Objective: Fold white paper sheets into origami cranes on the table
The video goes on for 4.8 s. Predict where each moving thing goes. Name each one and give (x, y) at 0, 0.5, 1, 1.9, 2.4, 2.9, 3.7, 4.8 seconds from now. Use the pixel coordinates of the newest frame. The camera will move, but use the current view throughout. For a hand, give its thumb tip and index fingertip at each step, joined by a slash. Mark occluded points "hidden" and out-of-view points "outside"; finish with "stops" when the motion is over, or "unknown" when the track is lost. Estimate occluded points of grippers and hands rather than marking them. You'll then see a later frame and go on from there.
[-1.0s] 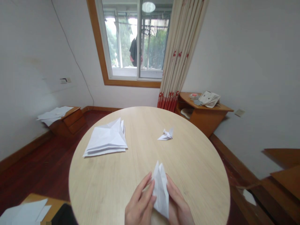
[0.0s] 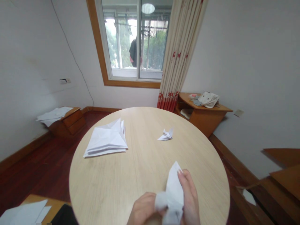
white origami paper sheet: (172, 196) (159, 191) (157, 189) (162, 191) (161, 188) (156, 195) (161, 192) (158, 206)
right hand: (178, 173)/(175, 183) (168, 176)/(166, 177) (156, 186)/(156, 191) (156, 190)/(156, 188) (163, 187)/(163, 175) (162, 189)/(161, 192) (171, 180)/(164, 177) (166, 191)/(151, 189)

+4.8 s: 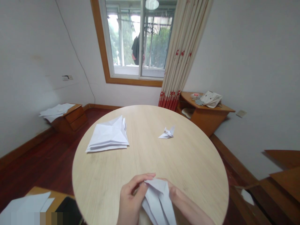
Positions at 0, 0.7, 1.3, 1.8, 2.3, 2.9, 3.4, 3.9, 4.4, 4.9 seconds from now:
white origami paper sheet: (158, 200) (156, 186) (156, 174) (161, 162) (157, 166) (161, 188) (170, 174) (149, 150) (154, 165) (159, 161)
left hand: (147, 181)/(153, 181) (148, 175)/(148, 173) (150, 166)/(148, 160) (150, 161)/(157, 154) (154, 166)/(151, 151) (157, 179)/(162, 170) (152, 168)/(159, 165) (154, 165)/(129, 146) (144, 162)/(143, 158) (142, 155)/(140, 160)
right hand: (167, 186)/(152, 185) (171, 191)/(163, 177) (170, 164)/(174, 167) (176, 162)/(171, 163) (171, 162)/(166, 163) (182, 192)/(171, 179) (177, 158)/(178, 164) (160, 157)/(151, 148) (163, 178)/(160, 167) (171, 164)/(165, 156)

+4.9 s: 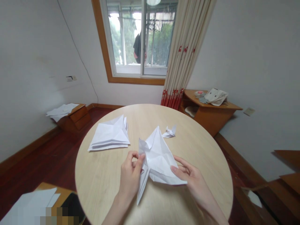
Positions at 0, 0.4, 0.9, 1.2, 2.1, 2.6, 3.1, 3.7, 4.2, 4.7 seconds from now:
white origami paper sheet: (158, 161) (154, 158) (155, 163) (155, 174) (115, 130) (114, 128) (113, 131) stops
white origami crane paper: (169, 133) (169, 133) (169, 133) (169, 133) (169, 133) (169, 132) (162, 167) (150, 188) (155, 177) (157, 178)
left hand: (142, 154)/(140, 159) (148, 161)/(140, 154) (145, 160)/(146, 162) (136, 162)/(137, 173) (111, 135)/(113, 130) (122, 129)/(125, 124) (151, 165)/(157, 154) (143, 169)/(146, 180) (156, 187)/(155, 183) (153, 184)/(157, 181)
right hand: (171, 164)/(166, 156) (162, 171)/(165, 156) (165, 176)/(159, 175) (173, 173)/(169, 165) (124, 137)/(122, 131) (169, 135)/(169, 128) (164, 159)/(157, 162) (168, 209)/(144, 181) (159, 178)/(155, 172) (157, 185)/(155, 168)

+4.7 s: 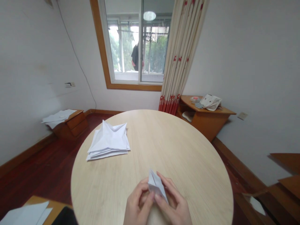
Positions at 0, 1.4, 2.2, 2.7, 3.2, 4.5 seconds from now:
white origami crane paper: (157, 186) (164, 192) (170, 192) (162, 188) (168, 200) (152, 191)
left hand: (153, 192)/(157, 188) (156, 197)/(158, 182) outside (151, 197)/(156, 202) outside/(157, 190) (148, 186)/(153, 185)
right hand: (157, 193)/(155, 175) (166, 209)/(160, 188) (174, 178)/(171, 182) (169, 183)/(165, 181) (170, 178)/(176, 177) (155, 184)/(152, 178)

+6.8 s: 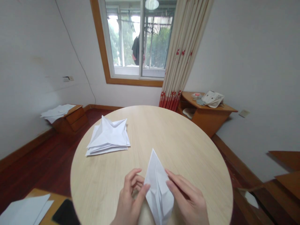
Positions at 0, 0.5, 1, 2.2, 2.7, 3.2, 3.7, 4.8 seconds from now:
white origami crane paper: (158, 187) (159, 188) (157, 195) (159, 198) (151, 195) (143, 185) (131, 168) (112, 134)
left hand: (143, 183)/(140, 170) (150, 190)/(153, 196) (144, 185)/(150, 192) unknown
right hand: (167, 181)/(162, 171) (172, 183)/(165, 188) (175, 178)/(154, 195) (162, 176)/(162, 180) (165, 172)/(159, 168) (151, 191)/(148, 180) unknown

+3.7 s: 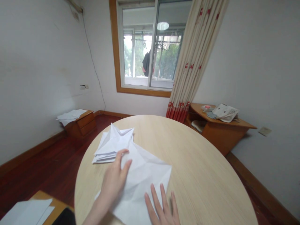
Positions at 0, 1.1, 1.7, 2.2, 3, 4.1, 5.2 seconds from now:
white origami crane paper: (137, 182) (118, 142) (118, 139) stops
left hand: (129, 160)/(128, 153) (110, 143)/(111, 136) (127, 170)/(130, 153) (144, 211)/(149, 189) (146, 212)/(150, 191) (135, 191)/(139, 175) (108, 143)/(103, 139)

